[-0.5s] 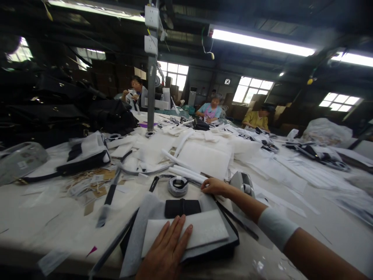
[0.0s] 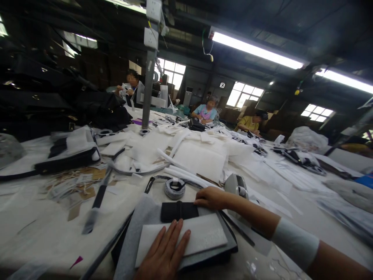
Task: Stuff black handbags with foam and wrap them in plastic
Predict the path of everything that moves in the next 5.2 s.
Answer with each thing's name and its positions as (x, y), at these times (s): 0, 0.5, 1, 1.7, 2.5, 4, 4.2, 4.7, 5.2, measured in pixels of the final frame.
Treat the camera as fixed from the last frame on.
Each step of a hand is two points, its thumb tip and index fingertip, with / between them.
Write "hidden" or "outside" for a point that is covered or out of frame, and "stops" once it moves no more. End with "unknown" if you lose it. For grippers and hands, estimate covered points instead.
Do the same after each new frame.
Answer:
black handbag: (178, 229) (178, 229) (178, 229) (178, 229) (178, 229) (188, 236) (185, 233) (183, 233) (181, 231)
folded white foam pad: (182, 239) (182, 239) (182, 239) (182, 239) (182, 239) (194, 229) (193, 226) (184, 233) (182, 232)
left hand: (168, 254)/(189, 234) (163, 257)/(190, 232) (176, 258)/(191, 235) (164, 247)/(190, 236) (167, 253)/(189, 238) (171, 249)/(193, 228) (173, 268)/(190, 226) (164, 251)/(193, 236) (166, 250)/(191, 234)
right hand: (194, 203)/(197, 205) (203, 223)/(193, 213) (208, 273)/(196, 238) (205, 257)/(191, 238) (201, 182)/(200, 180) (211, 272)/(201, 263) (206, 266)/(197, 258) (216, 265)/(206, 246) (211, 259)/(200, 241)

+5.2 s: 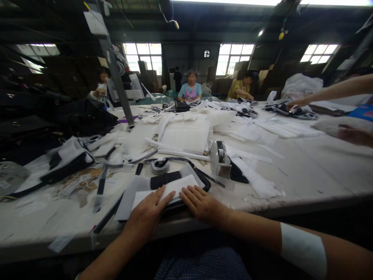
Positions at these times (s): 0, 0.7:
right hand: (190, 204)/(181, 195) (184, 194)/(174, 188)

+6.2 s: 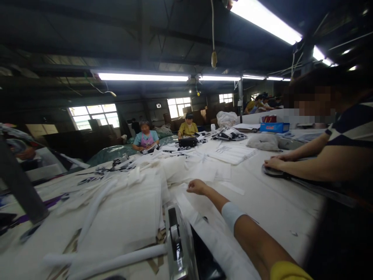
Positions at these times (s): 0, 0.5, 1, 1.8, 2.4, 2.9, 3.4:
right hand: (186, 188)/(187, 186) (206, 198)/(209, 184) outside outside outside outside outside

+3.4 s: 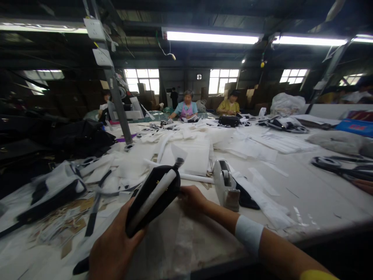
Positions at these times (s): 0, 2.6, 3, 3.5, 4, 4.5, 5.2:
black handbag: (145, 206) (165, 235) stops
translucent plastic strip: (185, 233) hidden hidden (193, 199) (191, 204) (190, 210) (192, 211)
left hand: (139, 217)/(131, 199) (171, 262)/(181, 242) (169, 262)/(181, 242) (167, 262)/(181, 242) (170, 265)/(181, 242) stops

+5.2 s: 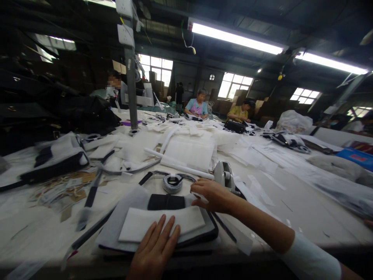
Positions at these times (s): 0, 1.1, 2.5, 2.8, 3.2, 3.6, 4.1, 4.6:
translucent plastic strip: (194, 202) (193, 221) (198, 226) outside outside outside outside outside
left hand: (168, 245)/(180, 228) (167, 246)/(180, 228) (185, 254)/(197, 236) stops
right hand: (193, 204)/(196, 200) (206, 247)/(195, 239) outside/(207, 268) (192, 279)/outside outside outside outside/(212, 266) (214, 274)/(207, 272)

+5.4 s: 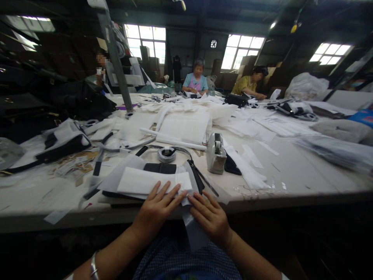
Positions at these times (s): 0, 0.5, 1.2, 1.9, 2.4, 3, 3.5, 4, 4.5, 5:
translucent plastic strip: (191, 218) (191, 215) (190, 219) (187, 207) (186, 205) (183, 193) (184, 182) (183, 184) (184, 176) (184, 181)
left hand: (174, 203)/(187, 192) (173, 201)/(184, 191) (172, 203)/(184, 192) (171, 203)/(181, 195) (173, 206)/(182, 197) (171, 202)/(178, 199) (169, 199)/(180, 193) (173, 202)/(182, 193) stops
right hand: (196, 213)/(190, 212) (197, 217)/(191, 217) (198, 225)/(190, 226) (194, 210)/(188, 208) (193, 210)/(187, 210) (186, 190)/(181, 189) (184, 186)/(189, 191) (185, 182)/(188, 183) (187, 174)/(188, 172) (222, 147)/(222, 156)

